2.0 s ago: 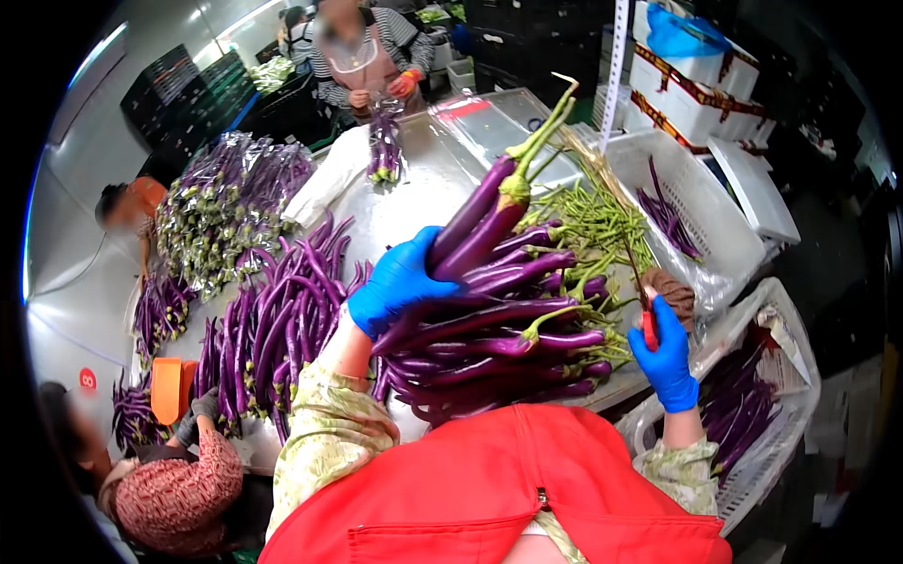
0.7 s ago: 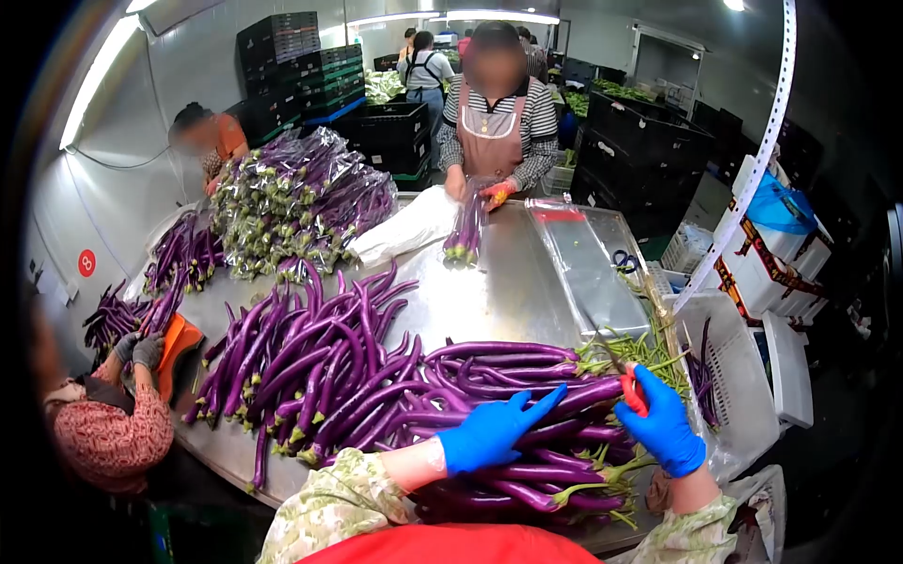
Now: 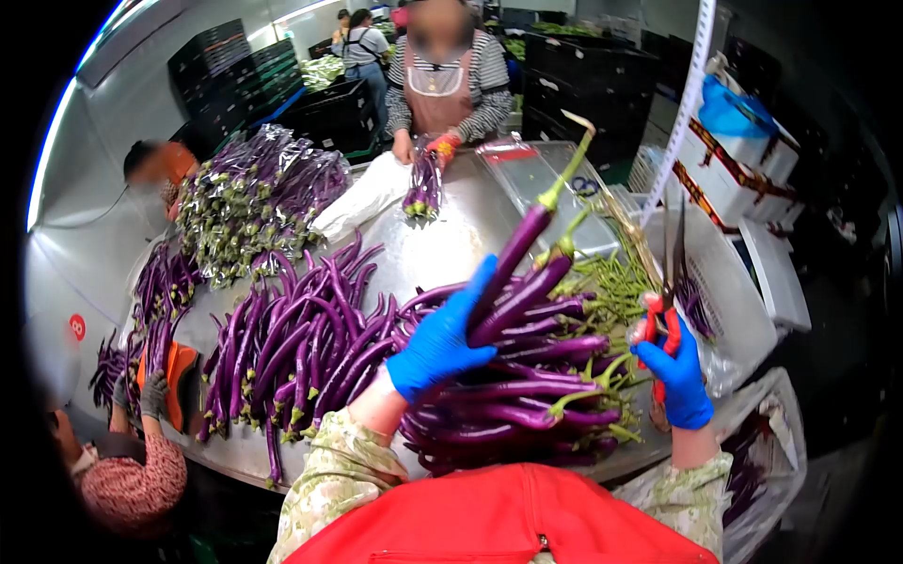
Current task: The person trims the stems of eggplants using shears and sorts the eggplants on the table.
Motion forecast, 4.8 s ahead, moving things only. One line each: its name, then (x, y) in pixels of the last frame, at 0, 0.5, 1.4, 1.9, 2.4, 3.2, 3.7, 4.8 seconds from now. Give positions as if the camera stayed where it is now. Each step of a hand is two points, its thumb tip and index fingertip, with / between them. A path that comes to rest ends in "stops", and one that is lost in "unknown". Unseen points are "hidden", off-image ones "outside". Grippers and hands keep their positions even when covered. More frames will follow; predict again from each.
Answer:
red-handled shears: (667, 303) (648, 346) (630, 339) (628, 342) (631, 352) (625, 329) (629, 330) (646, 351)
bunch of long purple eggplants: (497, 303) (511, 340) (508, 345) (503, 348) (509, 351) (524, 353) (485, 303) (482, 306)
left hand: (492, 348)/(490, 261) (506, 381)/(504, 287) (497, 385)/(508, 305) (491, 385)/(506, 308) (497, 390)/(513, 315) (504, 392)/(528, 320) (473, 369)/(468, 260) (489, 340)/(480, 251)
right hand: (641, 346)/(648, 298) (648, 386)/(653, 344) (635, 374)/(630, 341) (632, 375)/(633, 342) (635, 380)/(634, 351) (630, 367)/(628, 333) (630, 375)/(631, 324) (648, 376)/(648, 344)

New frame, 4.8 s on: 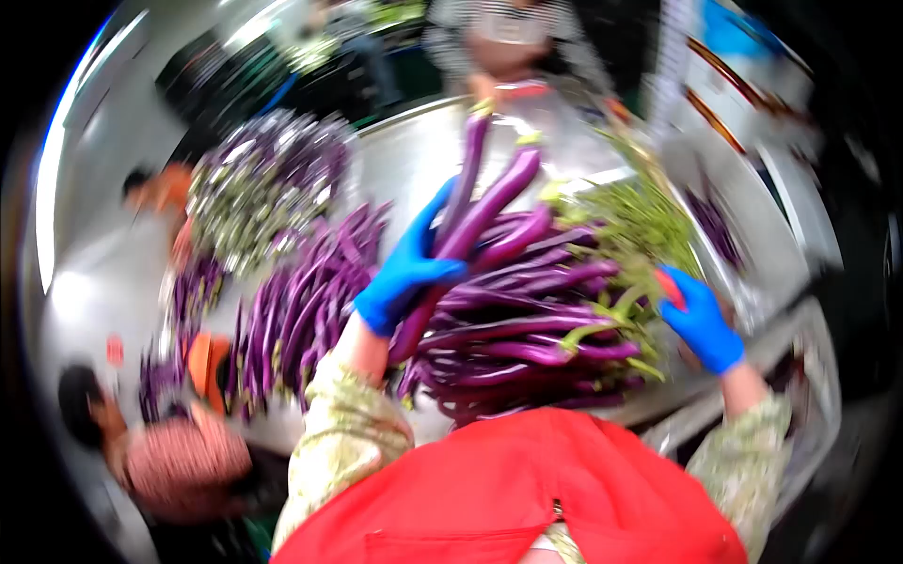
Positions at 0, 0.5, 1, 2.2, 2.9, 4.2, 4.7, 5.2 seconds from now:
red-handled shears: (660, 276) (695, 266) (708, 293) (732, 311) (679, 258) (663, 311) (663, 289) (652, 287)
bunch of long purple eggplants: (463, 237) (213, 312) (260, 347) hidden hidden hidden hidden hidden
bunch of long purple eggplants: hidden (509, 322) (509, 322) (507, 248) (525, 275) (504, 240) (505, 247) (506, 253)
left hand: (469, 270)/(457, 183) (186, 324)/(192, 311) (242, 311)/(242, 304) (509, 277)/(515, 233) (559, 289)/(567, 251) (549, 263)/(551, 224) (553, 276)/(553, 240) (555, 282)/(554, 246)
right hand: (664, 305)/(661, 269) (683, 285)/(690, 259) (684, 316)/(694, 292) (703, 327)/(710, 306) (663, 276)/(657, 263) (657, 347)/(661, 307) (656, 325)/(658, 294) (646, 325)/(651, 294)

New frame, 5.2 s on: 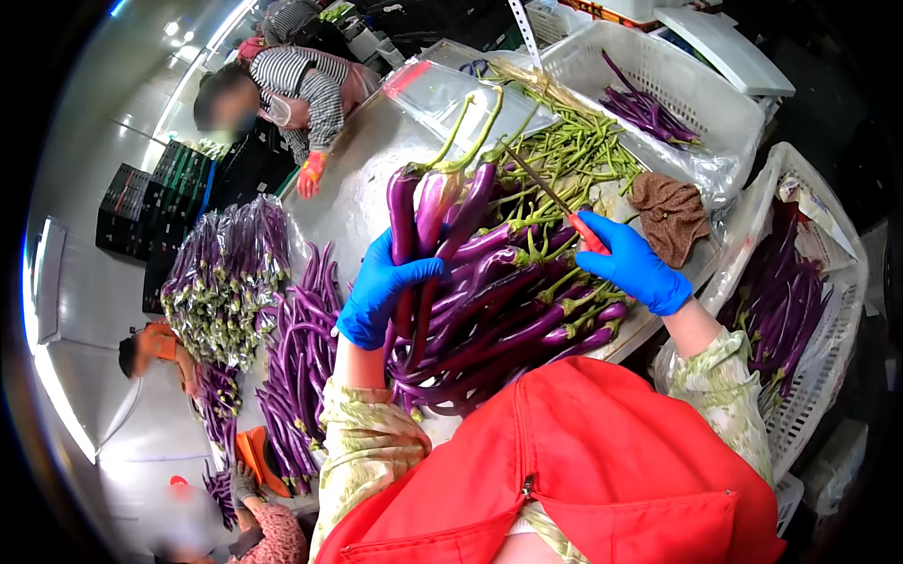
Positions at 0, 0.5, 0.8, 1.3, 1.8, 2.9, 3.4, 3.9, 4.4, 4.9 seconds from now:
red-handled shears: (569, 214) (581, 215) (573, 245) (577, 235) (636, 246) (581, 237) (595, 236) (645, 160) (596, 191) (621, 205)
bunch of long purple eggplants: (426, 247) (431, 242) (438, 244) (447, 250) (456, 263) (466, 277) (473, 283) (208, 294) (278, 409) (273, 402)
left hand: (444, 266)/(437, 229) (448, 265)/(439, 226) (455, 264)/(447, 224) (462, 275)/(458, 226) (475, 278)/(466, 223) (476, 276)/(475, 220) (479, 281)/(483, 231) (185, 301)/(180, 300) (281, 436)/(277, 423) (289, 450)/(290, 442)
right hand: (578, 258)/(574, 221) (591, 257)/(580, 229) (585, 292)/(565, 255) (589, 279)/(574, 252) (668, 303)/(639, 279) (609, 289)/(582, 260) (620, 283)/(600, 258) (641, 194)/(628, 171) (596, 203)/(590, 192) (617, 216)/(611, 203)

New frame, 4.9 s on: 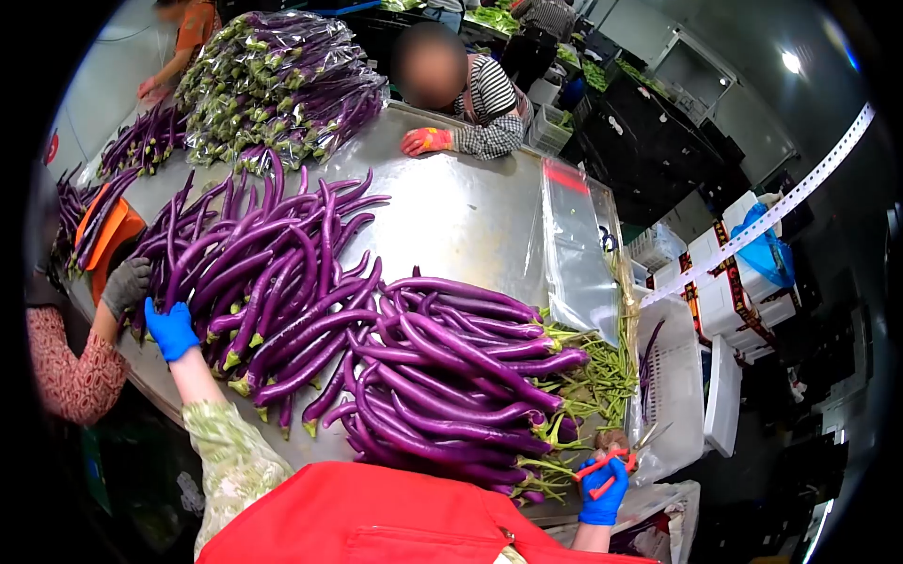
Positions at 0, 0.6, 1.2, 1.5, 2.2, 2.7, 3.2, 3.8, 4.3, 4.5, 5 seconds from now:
red-handled shears: (621, 455) (616, 461) (612, 460) (611, 460) (609, 463) (612, 461) (611, 463) (599, 464) (600, 465) (627, 464) (604, 487)
bunch of long purple eggplants: (473, 303) (473, 303) (473, 303) (473, 303) (473, 303) (473, 303) (480, 303) (478, 316) (499, 292) (523, 307) (567, 353)
left hand: (150, 297)/(156, 287) (308, 247)/(316, 222) (339, 268)/(344, 244) (345, 270)/(351, 247) unknown
right hand: (615, 460)/(613, 446) (609, 464)/(605, 451) (608, 464)/(602, 452) (608, 465)/(602, 454) (607, 466)/(603, 453) (607, 467)/(604, 458) (602, 467)/(596, 456) (597, 467)/(592, 456) (593, 470)/(591, 462) (602, 473)/(613, 458) (581, 507)/(606, 479)

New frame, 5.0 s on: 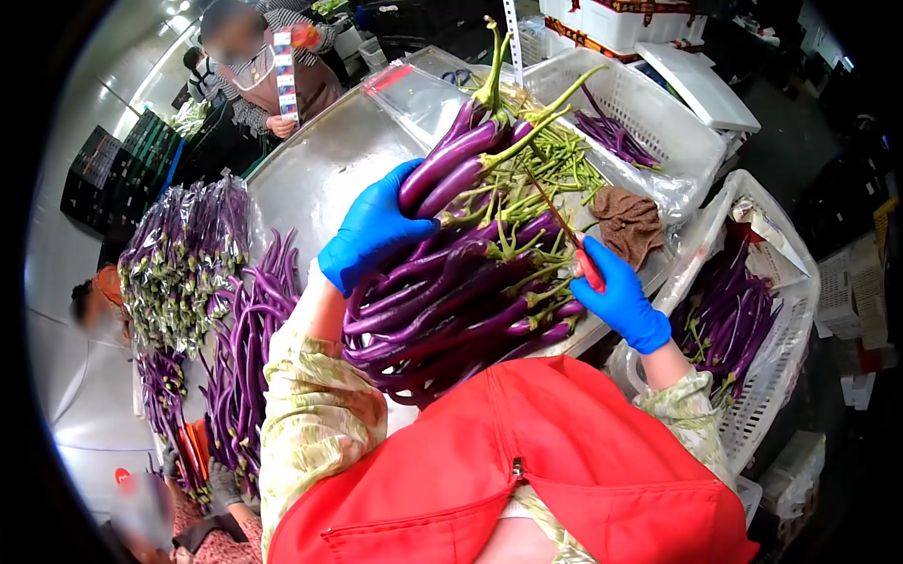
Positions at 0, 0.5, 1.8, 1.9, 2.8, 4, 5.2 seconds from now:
red-handled shears: (578, 248) (579, 253) (568, 248) (570, 248) (599, 233) (622, 248) (605, 220)
bunch of long purple eggplants: (435, 183) (447, 194) (460, 213) (462, 213) (463, 228) (473, 246) (476, 249)
left hand: (437, 223)/(430, 162) (456, 241)/(448, 183) (471, 247)/(459, 193) (470, 250)/(460, 193) (462, 261)/(457, 203) (468, 272)/(476, 224) (481, 276)/(488, 230)
right hand: (574, 286)/(575, 240) (577, 290)/(579, 249) (569, 285)/(571, 253) (572, 284)/(575, 251) (599, 269)/(604, 231) (643, 278)/(630, 245) (627, 240)/(622, 229)

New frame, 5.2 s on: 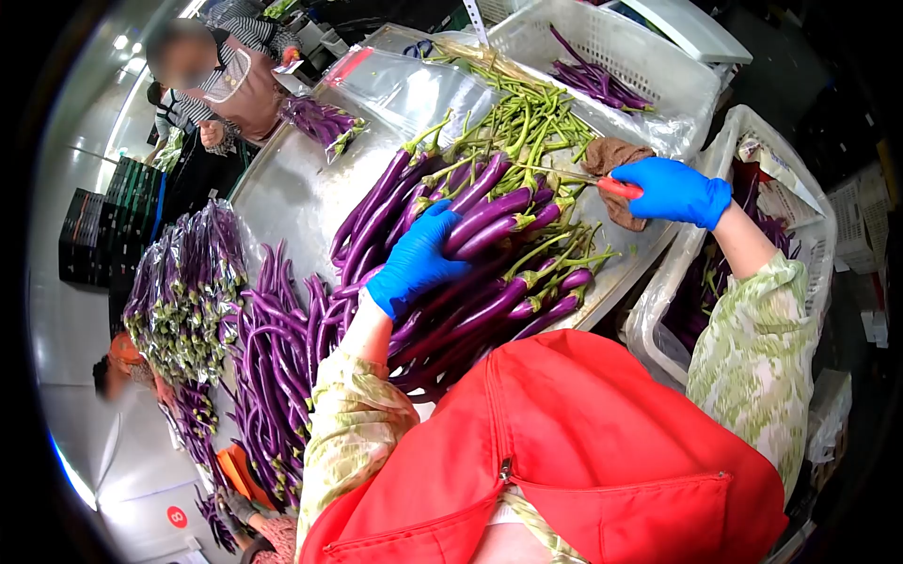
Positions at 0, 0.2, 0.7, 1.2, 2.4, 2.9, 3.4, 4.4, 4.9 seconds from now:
red-handled shears: (598, 182) (599, 186) (611, 214) (614, 207) (601, 202) (597, 195) (575, 197) (612, 185) (589, 194)
bunch of long purple eggplants: (463, 233) (464, 230) (441, 242) (445, 237) (451, 239) (452, 235) (462, 233) (154, 275) (264, 432)
left hand: (468, 266)/(468, 213) (467, 265)/(466, 214) (468, 268)/(462, 219) (466, 265)/(459, 219) (468, 269)/(461, 221) (472, 262)/(458, 210) (468, 265)/(461, 213) (201, 283)/(167, 291) (250, 447)/(245, 432)
right hand: (626, 202)/(619, 189) (631, 212)/(622, 196) (635, 234)/(622, 216) (629, 245)/(610, 221) (617, 244)/(602, 222) (608, 234)/(596, 208) (588, 235)/(575, 209) (606, 210)/(598, 185) (585, 230)/(581, 205)

